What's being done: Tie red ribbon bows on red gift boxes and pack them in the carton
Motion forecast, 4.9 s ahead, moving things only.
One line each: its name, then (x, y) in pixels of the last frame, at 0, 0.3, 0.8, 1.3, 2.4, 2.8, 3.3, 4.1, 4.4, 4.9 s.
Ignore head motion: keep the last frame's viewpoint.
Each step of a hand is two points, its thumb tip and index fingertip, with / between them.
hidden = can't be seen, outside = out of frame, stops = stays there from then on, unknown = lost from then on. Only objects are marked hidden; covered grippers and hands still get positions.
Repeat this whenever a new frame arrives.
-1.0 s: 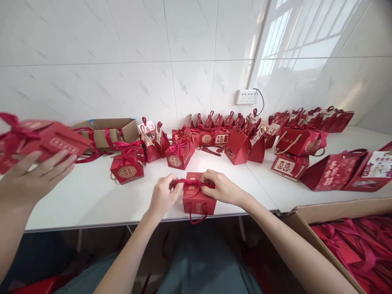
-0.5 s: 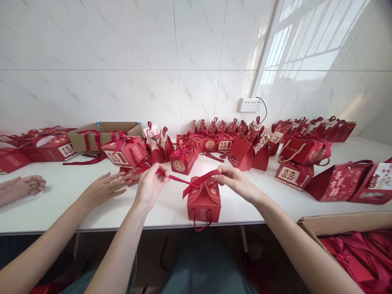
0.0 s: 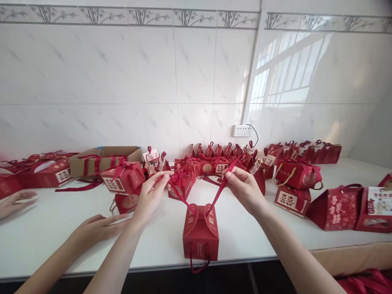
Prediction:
red satin ribbon: (201, 206) (202, 199) (202, 191) (204, 166) (194, 186) (199, 189) (202, 183) (203, 212) (204, 216) (207, 219)
right hand: (226, 173)/(223, 177) (215, 171)/(215, 175) (210, 166)/(212, 173) (203, 172)/(209, 173) (204, 207)/(203, 196) (203, 198)/(204, 197) (211, 179)/(207, 176) (257, 208)/(269, 196) (258, 217)/(268, 206) (262, 230)/(269, 219)

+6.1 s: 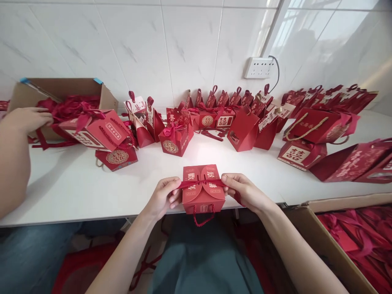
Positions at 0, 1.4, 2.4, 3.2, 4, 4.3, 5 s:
red gift box with gold lettering and cord handles: (203, 189) (202, 185) (201, 198) stops
red satin ribbon: (202, 182) (203, 185) (193, 177) (196, 176) stops
left hand: (184, 179)/(173, 195) (183, 184)/(174, 202) (184, 180)/(184, 187) (194, 164)/(198, 169) (199, 183)/(201, 182) (197, 174)/(199, 186) (193, 173)/(196, 188)
right hand: (221, 177)/(227, 191) (221, 180)/(225, 194) (199, 176)/(189, 179) (199, 178)/(200, 173) (207, 177)/(207, 178) (205, 174)/(203, 175) (202, 182)/(204, 186)

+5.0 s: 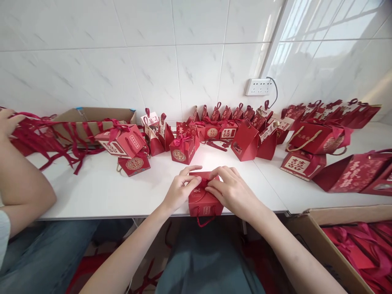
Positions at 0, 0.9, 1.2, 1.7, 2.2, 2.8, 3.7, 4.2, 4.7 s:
left hand: (200, 177)/(203, 190) (194, 188)/(195, 194) (194, 187)/(194, 194) (194, 186)/(192, 193) (194, 185)/(191, 193) (191, 183)/(198, 186) (196, 189)/(208, 191) (196, 189)/(208, 189) (196, 190)/(213, 180)
right hand: (208, 185)/(209, 188) (222, 184)/(220, 186) (213, 185)/(219, 197) (217, 187)/(215, 188) (212, 182)/(212, 184) (221, 181)/(225, 185) (199, 166)/(206, 172) (220, 172)/(222, 179) (208, 163)/(212, 167)

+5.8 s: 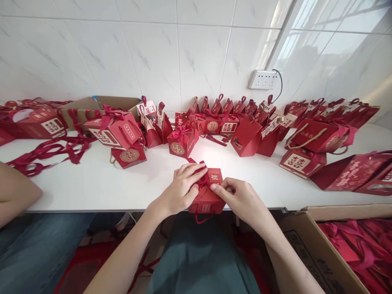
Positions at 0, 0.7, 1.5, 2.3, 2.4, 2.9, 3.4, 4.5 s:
red gift box with gold lettering and cord handles: (207, 192) (206, 192) (206, 191) (211, 185) (211, 185) (210, 185) (211, 188) (224, 201)
red satin ribbon: (204, 178) (205, 181) (204, 182) (214, 173) (214, 173) (215, 173) (212, 179) (226, 201)
left hand: (196, 183)/(210, 171) (192, 180)/(182, 193) (187, 181)/(181, 192) (151, 178)/(162, 179) (156, 180)/(163, 181) (193, 171)/(189, 178) (196, 205)/(190, 206) (221, 221)/(223, 223)
right hand: (212, 183)/(224, 197) (217, 177)/(224, 191) (223, 180)/(230, 191) (240, 172)/(243, 171) (239, 176)/(238, 172) (213, 212)/(237, 167) (218, 206)/(227, 165) (228, 223)/(250, 175)

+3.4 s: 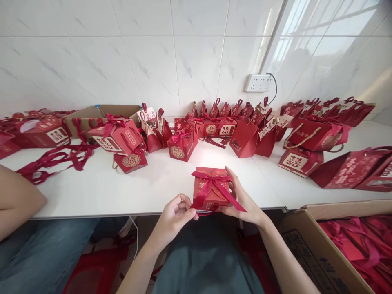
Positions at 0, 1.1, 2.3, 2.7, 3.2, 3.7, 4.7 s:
red gift box with gold lettering and cord handles: (211, 190) (223, 201) (212, 203) (216, 210) (213, 209) (212, 210) (216, 214)
red satin ribbon: (212, 180) (224, 201) (211, 199) (215, 206) (212, 204) (210, 205) (216, 210)
left hand: (196, 207)/(191, 208) (220, 220)/(220, 221) (190, 202)/(192, 204) (197, 202)/(202, 197) (196, 197)/(195, 196) (197, 208)/(194, 209) (197, 209)/(196, 215)
right hand: (218, 207)/(225, 166) (228, 223)/(246, 175) (218, 225)/(229, 176) (223, 232)/(232, 181) (223, 232)/(228, 181) (221, 232)/(227, 182) (224, 235)/(231, 184)

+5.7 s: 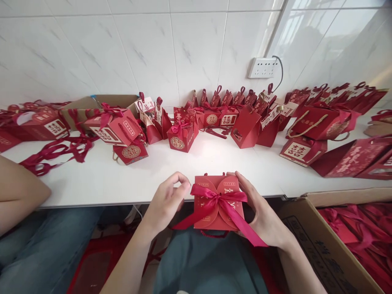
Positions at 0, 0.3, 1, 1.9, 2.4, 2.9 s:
red gift box with gold lettering and cord handles: (218, 203) (219, 203) (227, 204) (330, 189) outside outside
red satin ribbon: (218, 197) (219, 197) (230, 202) outside outside outside
left hand: (191, 183)/(188, 190) (199, 189)/(195, 193) (236, 234)/(246, 232) (228, 187)/(224, 171) stops
right hand: (227, 223)/(236, 172) (227, 223)/(236, 172) (235, 221)/(251, 174) (367, 211)/(347, 183) outside outside

